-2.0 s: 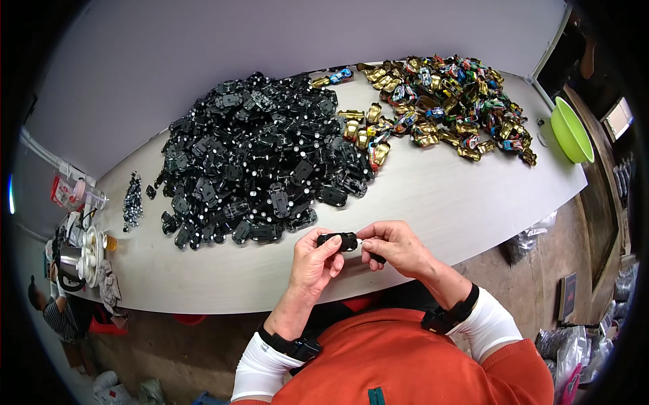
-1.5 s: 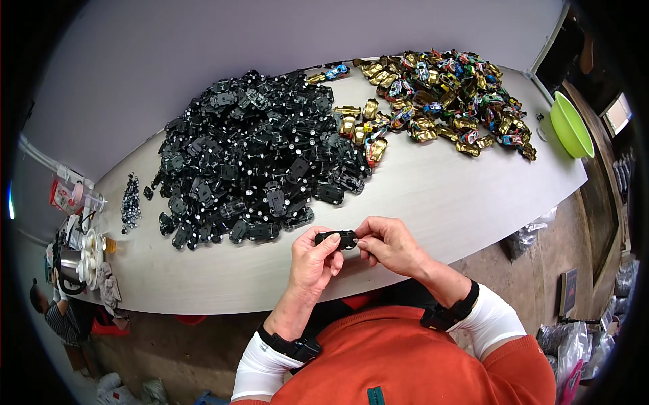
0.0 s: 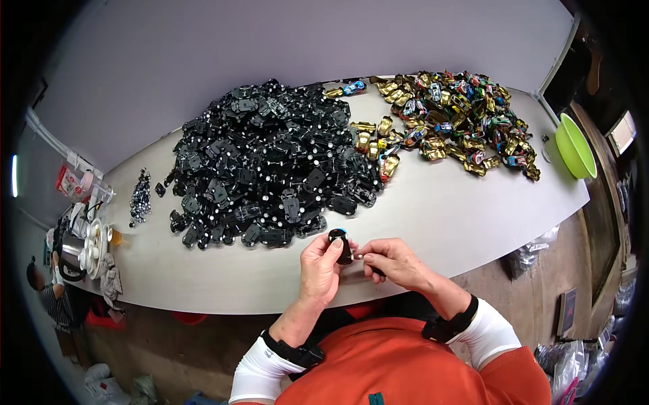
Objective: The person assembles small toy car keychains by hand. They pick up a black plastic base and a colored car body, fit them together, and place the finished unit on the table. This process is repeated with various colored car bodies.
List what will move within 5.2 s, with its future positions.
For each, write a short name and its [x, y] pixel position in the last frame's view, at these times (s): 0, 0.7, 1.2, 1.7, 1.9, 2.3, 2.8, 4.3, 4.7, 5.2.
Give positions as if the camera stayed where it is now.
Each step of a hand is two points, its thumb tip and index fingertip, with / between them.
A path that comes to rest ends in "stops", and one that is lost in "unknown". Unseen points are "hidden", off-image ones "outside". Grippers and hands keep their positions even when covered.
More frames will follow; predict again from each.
toy car with black base and blue body: [341, 246] [353, 262] [351, 262] [352, 260] [353, 260] [358, 268] hidden hidden hidden hidden
black plastic car base: hidden hidden hidden hidden hidden hidden hidden [337, 214] [332, 228] [337, 239]
gold, red and white car body: [388, 167] [388, 167] [388, 167] [388, 167] [388, 167] [388, 167] [388, 167] [388, 167] [388, 167] [410, 201]
left hand: [342, 239]/[345, 237] [355, 262]/[362, 258] [354, 259]/[359, 259] [354, 260]/[359, 259] [354, 258]/[359, 259] [362, 269]/[367, 269] [363, 294]/[362, 286] [327, 211]/[329, 207] [334, 229]/[335, 218] [335, 239]/[338, 226]
right hand: [366, 255]/[358, 256] [368, 260]/[367, 263] [368, 258]/[370, 258] [369, 257]/[365, 258] [371, 255]/[366, 258] [375, 263]/[373, 267] [408, 186]/[406, 179] [353, 224]/[358, 215] [386, 217]/[392, 207] [416, 198]/[414, 194]

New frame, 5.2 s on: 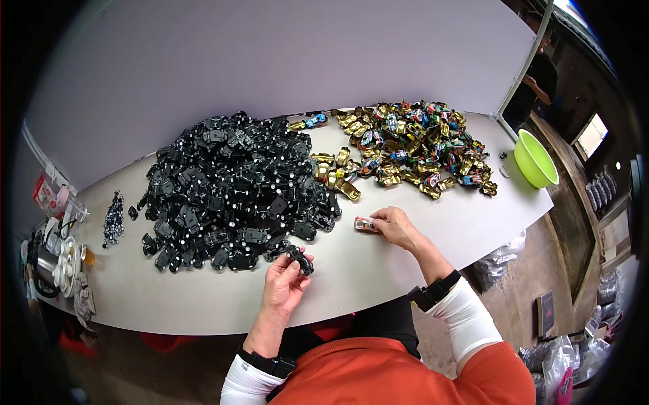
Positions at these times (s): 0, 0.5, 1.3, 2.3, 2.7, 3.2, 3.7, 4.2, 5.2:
black plastic car base: [299, 261] [296, 262] [288, 264] [300, 271] [294, 271] [303, 279] [306, 285] [302, 283] [307, 290]
gold, red and white car body: [367, 225] [368, 222] [308, 271] [310, 268] [299, 271] [306, 279] [308, 283] [308, 283] [310, 288]
left hand: [297, 262]/[300, 249] [289, 264]/[295, 243] [288, 271]/[286, 251] [303, 278]/[301, 258] [297, 282]/[295, 261] [307, 287]/[302, 267] [307, 295]/[308, 269] [299, 287]/[305, 265] [309, 294]/[307, 274]
right hand: [373, 221]/[372, 218] [371, 222]/[374, 210] [315, 265]/[304, 263] [316, 276]/[312, 259] [309, 284]/[299, 258] [317, 288]/[304, 266] [314, 299]/[304, 267] [317, 292]/[302, 271] [317, 294]/[308, 279]

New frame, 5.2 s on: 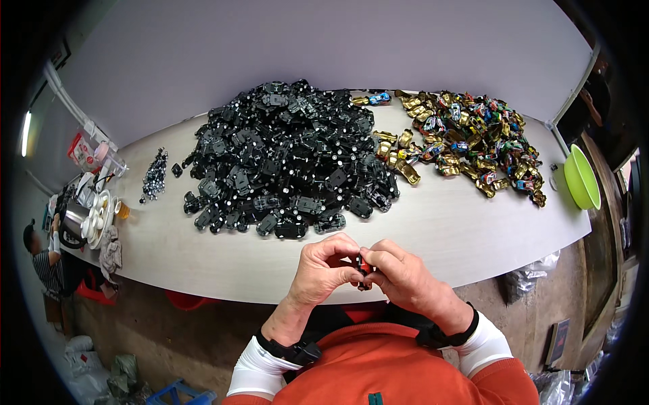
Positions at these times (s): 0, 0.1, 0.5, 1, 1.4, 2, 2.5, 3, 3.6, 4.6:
black plastic car base: [360, 268] [362, 267] [355, 255] [346, 254] [354, 262] [356, 258] [361, 249] stops
gold, red and white car body: [365, 267] [367, 266] [357, 250] [356, 253] hidden hidden hidden hidden hidden hidden
left hand: [361, 273]/[363, 251] [362, 272]/[364, 252] [344, 246]/[351, 237] [343, 246]/[343, 247] [355, 253]/[352, 253] [362, 250]/[358, 251] [358, 240]/[353, 242] [359, 240]/[354, 242] [360, 243]/[356, 245] [365, 243]/[361, 244]
right hand: [369, 274]/[364, 257] [368, 272]/[364, 255] [364, 264]/[371, 232] [379, 257]/[372, 251] [377, 261]/[371, 262] [373, 259]/[369, 258] [378, 250]/[374, 250] [378, 250]/[374, 251] [375, 251]/[374, 254] [383, 251]/[376, 252]

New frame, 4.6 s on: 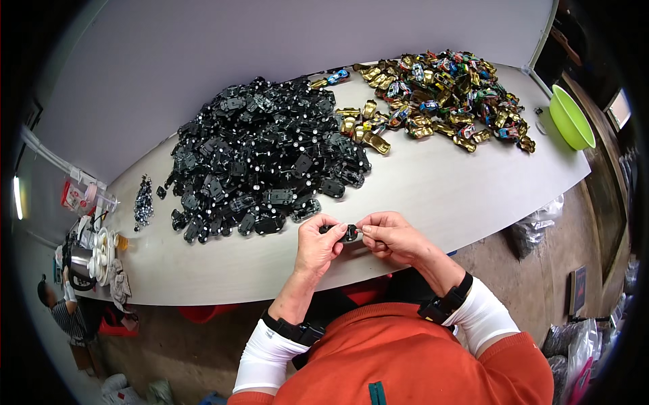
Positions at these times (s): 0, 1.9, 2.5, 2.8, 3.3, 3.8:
black plastic car base: [344, 233] [342, 217] [340, 216] [346, 212] [350, 307] hidden
left hand: [344, 224]/[340, 225] [342, 216]/[349, 214] [340, 214]/[345, 213] [345, 212]/[351, 210] [348, 306]/[352, 306] [371, 284]/[382, 270]
right hand: [364, 228]/[358, 230] [359, 210]/[355, 214] [355, 210]/[351, 218] [362, 204]/[353, 208] [392, 209]/[392, 214] [390, 206]/[383, 213]

